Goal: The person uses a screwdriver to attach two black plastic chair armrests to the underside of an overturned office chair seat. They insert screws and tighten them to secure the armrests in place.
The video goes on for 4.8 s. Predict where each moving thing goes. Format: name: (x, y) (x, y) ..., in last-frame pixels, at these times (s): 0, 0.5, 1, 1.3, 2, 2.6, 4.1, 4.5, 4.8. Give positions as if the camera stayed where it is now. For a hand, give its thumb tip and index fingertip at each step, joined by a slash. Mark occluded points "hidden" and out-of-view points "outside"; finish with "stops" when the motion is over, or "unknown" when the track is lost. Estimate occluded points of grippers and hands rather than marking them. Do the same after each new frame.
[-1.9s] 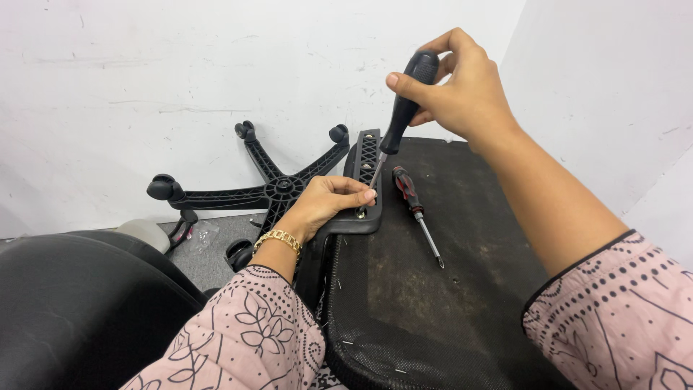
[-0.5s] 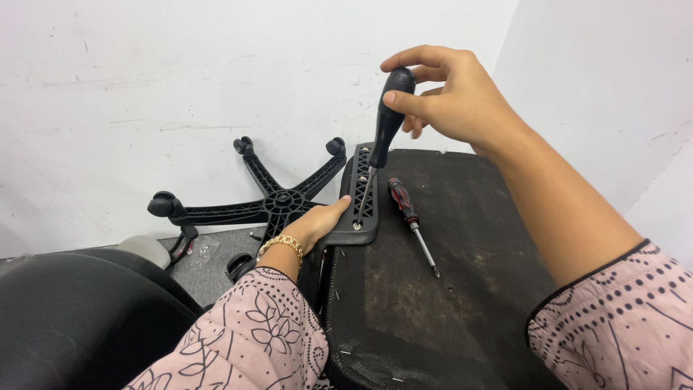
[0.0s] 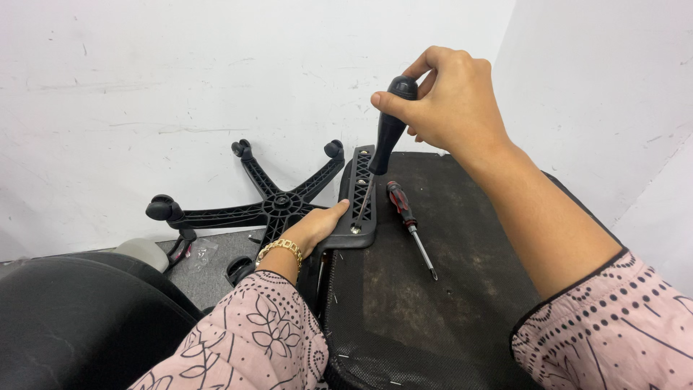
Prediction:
left hand: (344, 202)/(340, 227) (345, 202)/(340, 227) (343, 202)/(339, 225) (343, 201)/(333, 216) (365, 214)/(362, 217) stops
right hand: (384, 93)/(411, 83) (386, 108)/(390, 82) (385, 101)/(406, 83) (386, 101)/(413, 92) (388, 120)/(386, 79) (379, 111)/(417, 80) (371, 117)/(406, 106) (382, 99)/(382, 73) (376, 102)/(409, 87)

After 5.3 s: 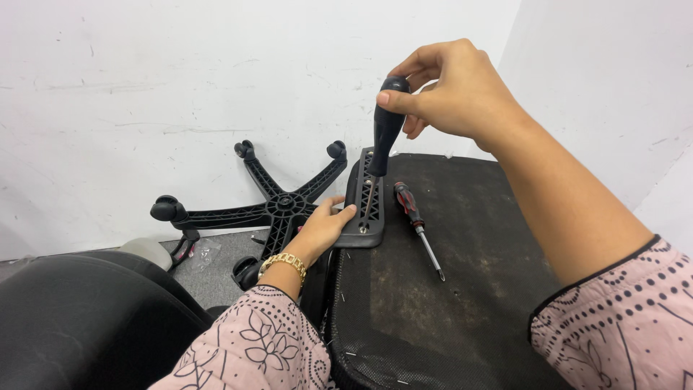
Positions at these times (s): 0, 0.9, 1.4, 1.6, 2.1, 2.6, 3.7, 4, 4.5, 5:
black-handled flathead screwdriver: (383, 142) (388, 145) (383, 139) (382, 141) (385, 142) (401, 139) (438, 234) (436, 238) (437, 244) (437, 244)
left hand: (353, 207)/(345, 201) (350, 209)/(345, 195) (350, 208)/(350, 194) (351, 208)/(347, 201) (349, 207)/(345, 207) (349, 205)/(348, 205) (283, 280)/(283, 278) (273, 323)/(265, 320) (302, 316)/(298, 318) (307, 322)/(294, 321)
right hand: (388, 100)/(400, 85) (387, 109)/(414, 89) (377, 104)/(397, 79) (384, 112)/(376, 82) (381, 113)/(397, 89) (394, 106)/(427, 92) (414, 207)/(427, 191) (415, 204)/(427, 192) (401, 197)/(417, 180) (404, 199)/(414, 183)

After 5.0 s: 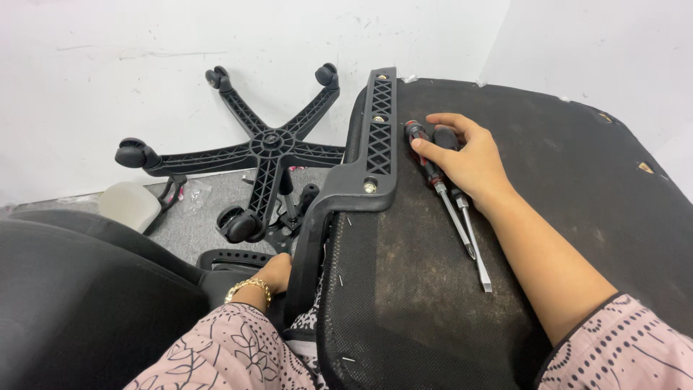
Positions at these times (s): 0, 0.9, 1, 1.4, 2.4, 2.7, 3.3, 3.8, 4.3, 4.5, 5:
black five-spoke wheeled chair base: (271, 143) (271, 143) (271, 143) (264, 138) (254, 122) (237, 125) stops
black plastic lattice armrest: (240, 263) (240, 263) (240, 263) (240, 263) (240, 263) (240, 263) (240, 263) (243, 263) (235, 270) (222, 274) (233, 254)
left hand: (305, 274)/(292, 272) (312, 228)/(313, 214) (306, 219)/(298, 188) (286, 222)/(278, 205) (245, 199)/(233, 196) (278, 231)/(279, 219) (299, 295)/(285, 284) (267, 297)/(266, 291) (259, 310)/(256, 296) (265, 297)/(257, 287) (276, 261)/(263, 261)
right hand: (417, 144)/(428, 122) (407, 156)/(421, 133) (409, 158)/(423, 133) (409, 157)/(422, 133) (403, 159)/(417, 135) (408, 161)/(421, 135) (406, 160)/(418, 138) (408, 157)/(418, 134) (402, 156)/(414, 131) (404, 156)/(414, 131) (412, 160)/(425, 137)

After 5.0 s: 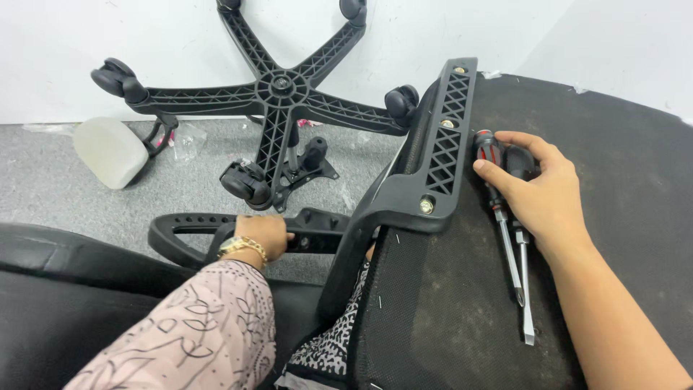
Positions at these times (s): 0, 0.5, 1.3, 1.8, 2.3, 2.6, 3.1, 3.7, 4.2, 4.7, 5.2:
black plastic lattice armrest: (254, 236) (281, 220) (309, 42) outside outside outside outside outside outside outside outside
left hand: (291, 236)/(276, 233) (314, 189)/(307, 190) outside outside outside outside (425, 119)/(358, 134) (369, 105)/(320, 119) (359, 108)/(319, 122) (569, 55)/(601, 18) outside
right hand: (478, 167)/(496, 140) (486, 169)/(507, 142) (513, 142)/(537, 120) (648, 114)/(649, 91) outside outside outside outside outside outside outside

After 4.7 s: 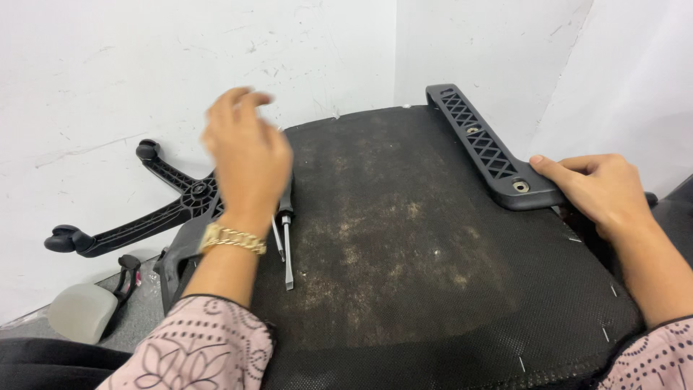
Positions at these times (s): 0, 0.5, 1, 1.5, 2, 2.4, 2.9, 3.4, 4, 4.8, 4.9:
black-handled flathead screwdriver: (286, 214) (286, 214) (286, 214) (286, 214) (286, 214) (286, 214) (271, 192) (195, 162) (168, 210) (141, 164) (144, 177)
red and black Phillips screwdriver: (275, 222) (275, 222) (275, 222) (275, 222) (275, 222) (275, 222) (254, 200) (205, 176) (180, 200) (152, 160) (157, 171)
black plastic lattice armrest: (487, 149) (475, 155) (456, 150) (471, 159) (463, 159) (462, 161) (460, 159) (463, 161) (471, 155) (462, 157) (456, 154)
black chair seat with one armrest attached: (381, 236) (381, 236) (381, 236) (381, 236) (381, 236) (381, 236) (381, 236) (381, 236) (350, 245) (331, 242) (339, 234)
left hand: (265, 128)/(267, 106) (498, 189)/(478, 149) (499, 202)/(484, 163) (492, 216)/(493, 188) (469, 203)/(487, 184) (377, 145)/(387, 139) (294, 191)/(245, 158) (217, 177)/(195, 181) (196, 186)/(196, 191) (158, 141)/(156, 147) (167, 155)/(164, 161)
right hand: (538, 165)/(556, 179) (517, 178)/(518, 179) (497, 160)/(500, 165) (528, 173)/(537, 180) (462, 165)/(470, 197) (462, 170)/(472, 197) (463, 168)/(471, 194) (464, 169)/(473, 195) (477, 166)/(492, 171) (461, 162)/(462, 162) (462, 164)/(458, 161)

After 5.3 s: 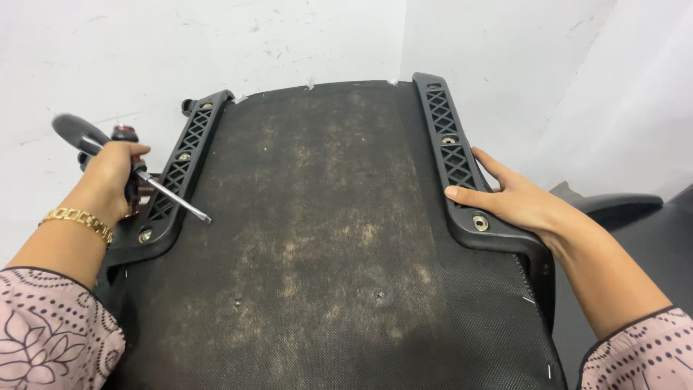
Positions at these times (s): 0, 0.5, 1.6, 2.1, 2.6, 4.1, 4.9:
black-handled flathead screwdriver: (125, 163) (391, 138) (422, 181) (419, 181) (414, 167) (544, 213) (541, 222)
red and black Phillips screwdriver: (128, 173) (401, 141) (416, 195) (411, 193) (414, 173) (522, 202) (518, 209)
black plastic lattice armrest: (460, 173) (459, 171) (450, 181) stops
left hand: (143, 148)/(143, 159) (408, 139)/(395, 149) (439, 182)/(435, 186) (435, 181)/(432, 184) (432, 161)/(435, 154) (467, 196)/(439, 161) (469, 199)/(439, 162)
right hand: (449, 192)/(474, 155) (465, 180)/(472, 162) (475, 201)/(490, 209) (473, 200)/(487, 208) (492, 177)/(487, 184) (521, 169)/(499, 166) (510, 180)/(487, 177)

